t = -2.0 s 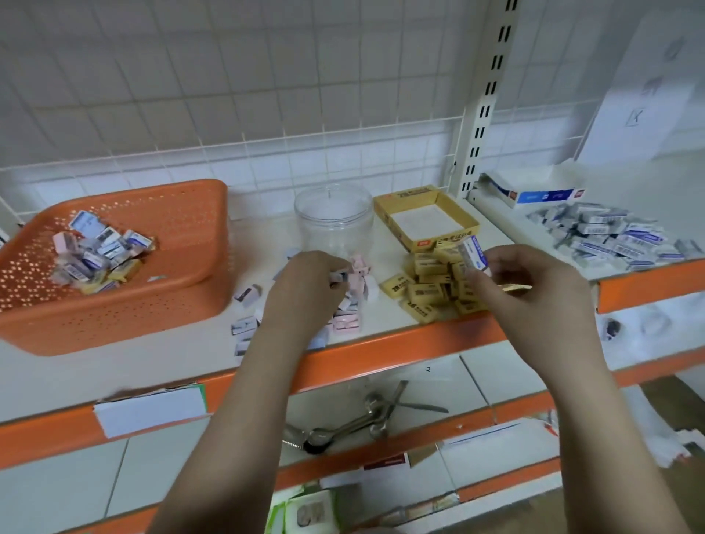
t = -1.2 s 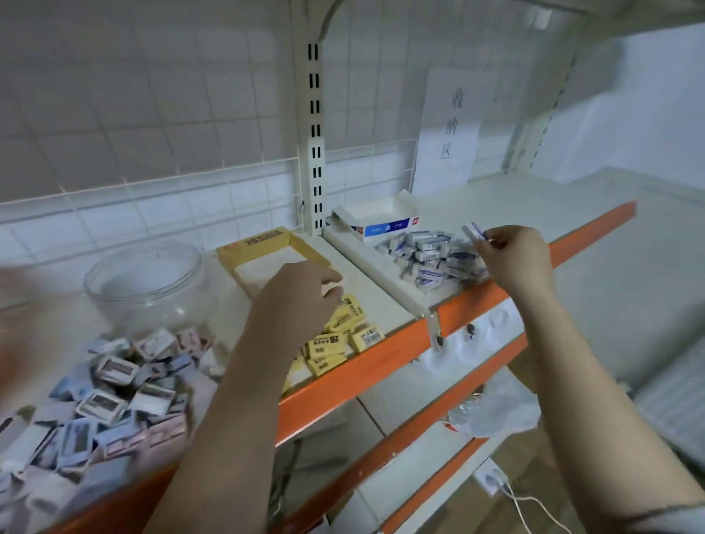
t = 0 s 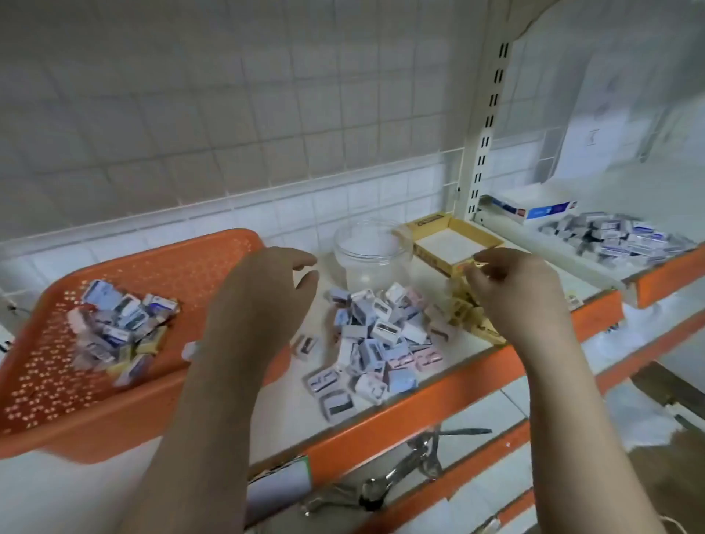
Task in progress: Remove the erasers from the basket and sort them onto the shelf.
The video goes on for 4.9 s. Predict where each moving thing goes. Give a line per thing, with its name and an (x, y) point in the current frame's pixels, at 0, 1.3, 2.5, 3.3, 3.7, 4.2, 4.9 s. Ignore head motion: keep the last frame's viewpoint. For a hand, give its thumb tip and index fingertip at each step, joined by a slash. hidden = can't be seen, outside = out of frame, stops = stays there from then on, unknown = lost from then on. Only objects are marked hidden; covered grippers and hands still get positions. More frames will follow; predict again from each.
white pencil sharpener: hidden hidden (235, 310) (406, 298) hidden hidden hidden
light blue pencil sharpener: (101, 294) (101, 294) hidden (262, 285) (328, 283) hidden hidden
left hand: (313, 267)/(316, 253) outside/(14, 355) (130, 316)/(119, 295) (276, 289)/(270, 270) (333, 273)/(332, 263) (333, 286)/(326, 277) (48, 345)/(69, 343)
right hand: (468, 263)/(470, 251) (127, 306)/(146, 296) (237, 315)/(243, 307) (409, 289)/(416, 293) (421, 291)/(427, 304) (421, 318)/(421, 322) (170, 281)/(174, 276)

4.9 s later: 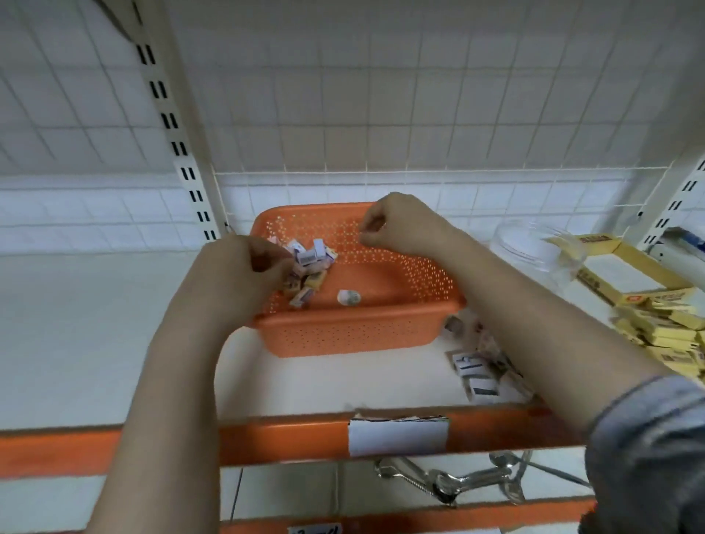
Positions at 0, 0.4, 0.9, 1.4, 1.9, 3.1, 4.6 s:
light blue pencil sharpener: (319, 248) (317, 247) (373, 215) (416, 244) (542, 260) (584, 340) hidden
pale blue pencil sharpener: (306, 257) (306, 257) (306, 257) (352, 243) (416, 225) hidden hidden
white and blue eraser: hidden hidden (325, 253) (325, 253) (325, 253) (325, 253) (329, 230)
left hand: (287, 258)/(298, 261) (264, 265)/(273, 259) (296, 239)/(299, 243) (311, 256)/(311, 242) (417, 215)/(418, 213) (502, 266)/(500, 265) (274, 253)/(281, 251)
right hand: (358, 234)/(358, 230) (322, 256)/(323, 246) (364, 231)/(362, 206) (400, 256)/(405, 234) (521, 261)/(526, 269) (588, 334)/(591, 319) (330, 233)/(345, 232)

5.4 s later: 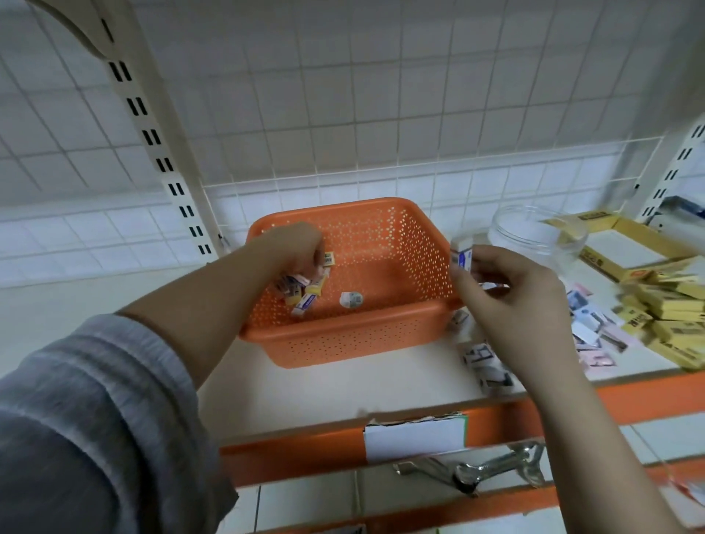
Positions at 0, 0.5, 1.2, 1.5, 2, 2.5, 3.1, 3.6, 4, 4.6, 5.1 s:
white and blue eraser: (462, 254) (518, 244) outside outside outside hidden hidden hidden hidden hidden hidden
white and blue eraser: hidden (403, 222) outside outside outside hidden hidden hidden hidden hidden hidden
yellow eraser: (317, 283) (317, 283) (317, 283) (317, 283) (317, 283) (317, 283) (317, 283) (317, 283) (317, 283) (350, 258) (424, 229)
white and blue eraser: hidden hidden hidden hidden hidden hidden hidden hidden hidden (303, 278) (326, 253)
left hand: (316, 275)/(321, 263) (413, 231)/(409, 219) outside outside outside outside (699, 226)/(687, 217) (332, 247)/(335, 239) (283, 263)/(290, 255) (291, 247)/(297, 240) (309, 283)/(312, 264)
right hand: (448, 264)/(452, 265) (504, 256)/(504, 249) outside outside outside outside outside (445, 243)/(436, 225) (336, 277)/(313, 272) (357, 265)/(353, 252) (424, 240)/(424, 229)

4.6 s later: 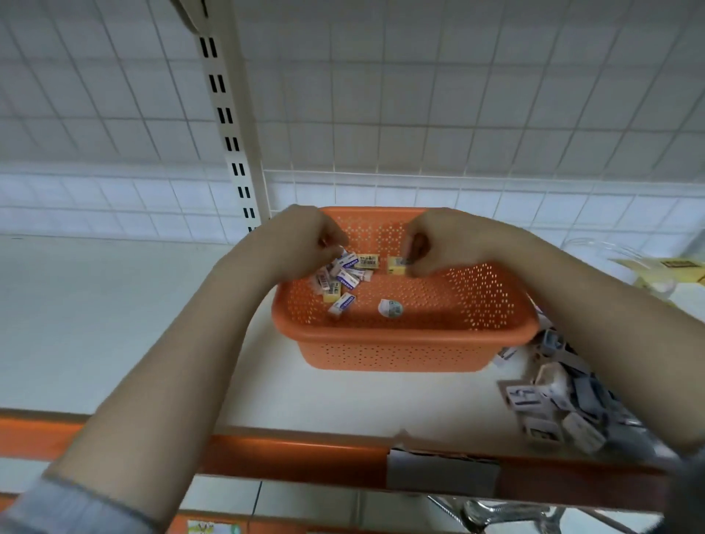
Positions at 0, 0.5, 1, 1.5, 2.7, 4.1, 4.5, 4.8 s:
yellow eraser: (398, 265) (491, 251) (551, 261) outside hidden hidden hidden hidden
white and blue eraser: (347, 279) (376, 257) (409, 233) (662, 325) outside hidden hidden hidden
left hand: (341, 245)/(348, 239) (350, 283)/(355, 264) (413, 241)/(406, 232) (680, 345)/(659, 314) outside (436, 261)/(440, 246) (335, 264)/(344, 251) (315, 259)/(325, 245)
right hand: (404, 275)/(402, 260) (488, 263)/(491, 251) (540, 272)/(553, 253) outside outside (603, 299)/(598, 257) (382, 262)/(375, 240) (360, 277)/(365, 267)

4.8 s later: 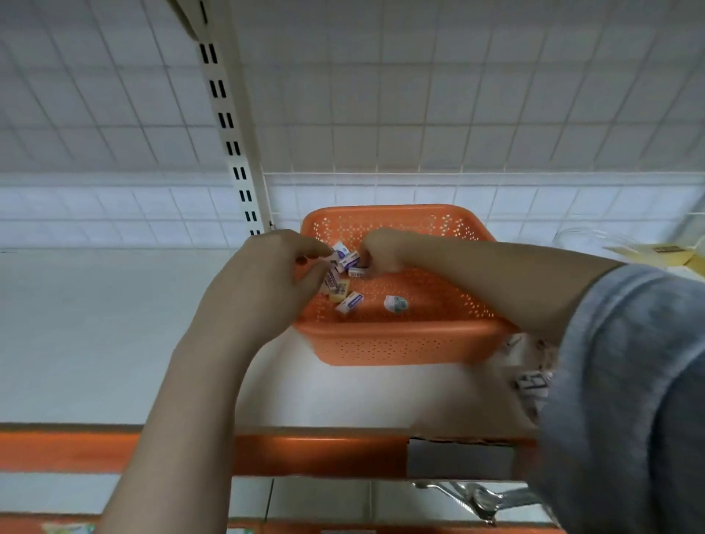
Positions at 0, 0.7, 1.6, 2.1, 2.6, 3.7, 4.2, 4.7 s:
white and blue eraser: (358, 271) (474, 242) (627, 290) outside outside hidden hidden hidden
white and blue eraser: (348, 261) hidden (476, 257) outside outside hidden hidden hidden
left hand: (326, 258)/(333, 244) (357, 273)/(360, 258) (482, 266)/(478, 254) outside outside outside (606, 283)/(588, 266) (343, 272)/(350, 260)
right hand: (363, 275)/(368, 264) (477, 255)/(484, 254) (621, 307)/(629, 309) outside outside outside outside (396, 253)/(388, 229)

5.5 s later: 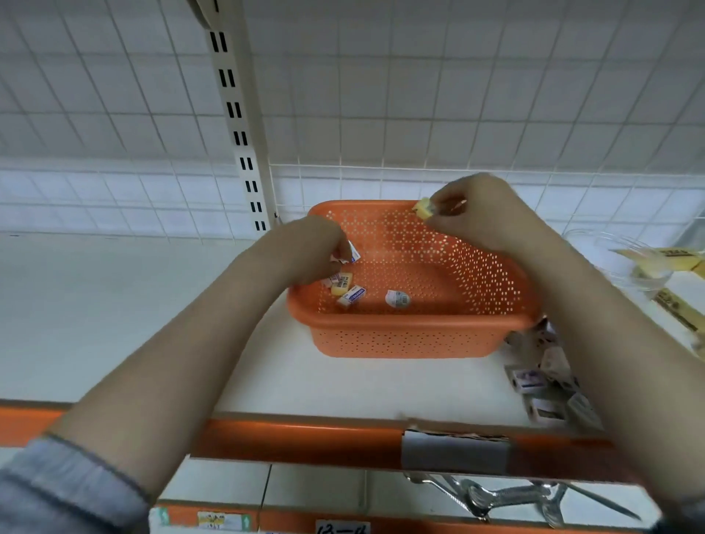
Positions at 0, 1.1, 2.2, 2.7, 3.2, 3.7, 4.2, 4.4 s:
yellow eraser: (424, 208) (623, 309) outside outside outside outside hidden hidden
white and blue eraser: hidden (453, 278) outside outside outside hidden hidden hidden
left hand: (341, 260)/(353, 252) (461, 280)/(463, 272) outside outside outside outside (457, 255)/(455, 245) (372, 242)/(376, 230)
right hand: (420, 213)/(427, 213) (609, 318)/(623, 304) outside outside outside outside (633, 299)/(632, 264) (490, 241)/(485, 213)

